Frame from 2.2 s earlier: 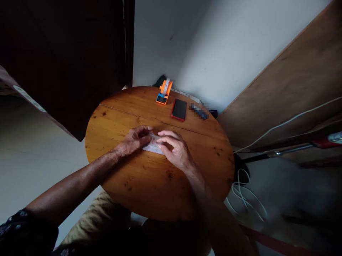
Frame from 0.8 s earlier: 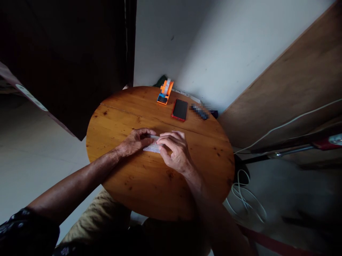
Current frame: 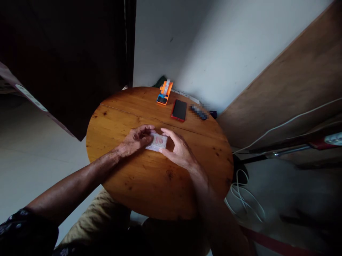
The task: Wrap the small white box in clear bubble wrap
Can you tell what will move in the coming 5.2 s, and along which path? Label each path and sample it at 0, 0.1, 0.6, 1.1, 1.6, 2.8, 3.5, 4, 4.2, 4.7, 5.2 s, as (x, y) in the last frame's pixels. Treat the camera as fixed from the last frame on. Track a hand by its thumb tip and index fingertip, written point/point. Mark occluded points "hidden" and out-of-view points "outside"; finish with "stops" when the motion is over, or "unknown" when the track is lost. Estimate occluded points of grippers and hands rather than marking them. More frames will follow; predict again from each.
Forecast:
left hand: (154, 138)/(154, 129) (153, 138)/(153, 128) (153, 140)/(154, 130) (154, 140)/(154, 131) (158, 142)/(156, 131) (160, 142)/(159, 131) (158, 141)/(157, 139) (157, 142)/(157, 142) (157, 142)/(157, 141) (154, 136)/(154, 132) (153, 136)/(153, 133)
right hand: (161, 149)/(158, 130) (162, 150)/(158, 131) (162, 146)/(160, 145) (169, 137)/(168, 140) (166, 136)/(169, 125) (163, 135)/(160, 131) (163, 142)/(158, 146) (165, 147)/(157, 149) (167, 145)/(161, 148) (165, 146)/(157, 147) (167, 146)/(164, 143)

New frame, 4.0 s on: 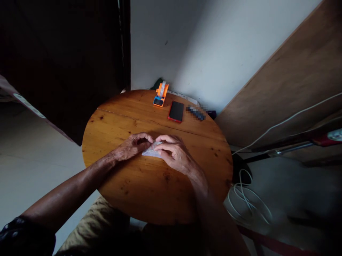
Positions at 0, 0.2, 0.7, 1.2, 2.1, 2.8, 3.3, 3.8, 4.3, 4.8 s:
clear bubble wrap sheet: (152, 150) (153, 150) (152, 148) (153, 148) (155, 153) (151, 156) (155, 147) (155, 148) (160, 147) (160, 144)
left hand: (152, 144)/(152, 144) (153, 144)/(153, 144) (149, 138)/(149, 134) (148, 139)/(149, 136) (155, 152)/(158, 139) (151, 138)/(146, 142) (154, 147)/(156, 134) (149, 155)/(157, 128) (147, 144)/(152, 126) (152, 143)/(149, 125)
right hand: (161, 149)/(152, 152) (162, 147)/(156, 151) (160, 149)/(152, 149) (162, 148)/(159, 145) (176, 132)/(174, 133) (161, 143)/(160, 135) (168, 135)/(169, 129) (154, 144)/(157, 133) (172, 133)/(170, 135) (167, 136)/(168, 134)

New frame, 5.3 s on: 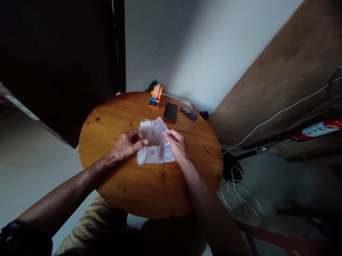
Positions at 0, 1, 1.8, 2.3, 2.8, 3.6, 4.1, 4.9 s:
clear bubble wrap sheet: (156, 143) (153, 144) (153, 139) (154, 139) (148, 145) (150, 150) stops
small white box with red logo: (153, 151) (151, 149) (151, 149) (151, 149) (151, 149) (151, 149) (152, 148) (192, 140)
left hand: (149, 141)/(142, 141) (139, 137)/(137, 137) (139, 130)/(139, 129) (148, 141)/(148, 136) (145, 165)/(145, 168) (153, 175)/(154, 180) (148, 168)/(147, 136) (151, 172)/(158, 157)
right hand: (164, 133)/(164, 137) (165, 132)/(166, 139) (169, 133)/(169, 129) (169, 134)/(165, 134) (167, 137)/(163, 135) (171, 139)/(167, 137) (152, 150)/(152, 141) (192, 145)/(200, 136)

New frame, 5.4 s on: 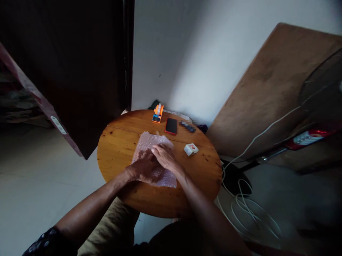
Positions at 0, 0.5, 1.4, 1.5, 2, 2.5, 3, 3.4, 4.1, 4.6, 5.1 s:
small white box with red logo: (191, 149) (191, 149) (191, 149) (191, 149) (191, 149) (191, 149) (190, 149) (165, 142) (157, 154) stops
left hand: (156, 180)/(164, 161) (156, 160)/(156, 150) (155, 165)/(153, 147) (155, 165)/(153, 147) (156, 166)/(149, 145) (169, 181)/(172, 158) (169, 182)/(171, 159) (169, 182)/(172, 158) (148, 165)/(152, 147) stops
right hand: (153, 151)/(150, 149) (165, 153)/(166, 146) (170, 152)/(170, 145) (167, 154)/(167, 146) (169, 154)/(168, 147) (172, 152)/(170, 146) (188, 151)/(194, 145) (167, 145)/(166, 139) (158, 159)/(156, 148) (160, 161)/(156, 152) (159, 161)/(156, 152)

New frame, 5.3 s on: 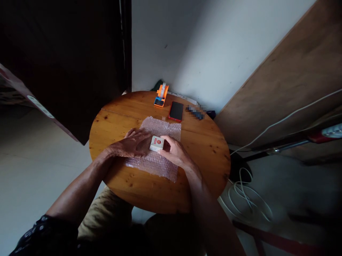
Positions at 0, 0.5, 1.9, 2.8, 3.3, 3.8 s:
clear bubble wrap sheet: (156, 149) (156, 148) (160, 137) (161, 134) stops
left hand: (145, 155)/(153, 135) (145, 152)/(150, 135) (160, 138)/(154, 139) (157, 136)/(153, 136) (138, 136)/(133, 138) (145, 136)/(143, 138)
right hand: (160, 151)/(157, 141) (160, 152)/(157, 136) (165, 141)/(167, 143) (155, 147)/(154, 143) (155, 146)/(152, 143) (155, 146)/(151, 142)

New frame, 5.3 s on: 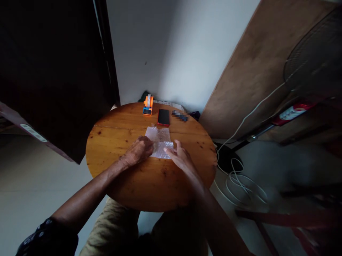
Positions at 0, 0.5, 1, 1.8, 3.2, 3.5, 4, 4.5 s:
clear bubble wrap sheet: (159, 143) (157, 141) (153, 140) (151, 140) (153, 142) (152, 150) (152, 149) (151, 145)
left hand: (151, 148)/(152, 151) (151, 149)/(152, 151) (151, 149)/(154, 145) (150, 145)/(149, 143) (149, 148)/(149, 148) (147, 149)/(146, 138) (147, 152)/(151, 145) (153, 150)/(148, 133)
right hand: (166, 148)/(174, 140) (163, 145)/(167, 133) (152, 141)/(156, 133) (152, 149)/(149, 135) (152, 141)/(151, 141) (157, 148)/(151, 147) (154, 150)/(150, 144) (154, 142)/(152, 145)

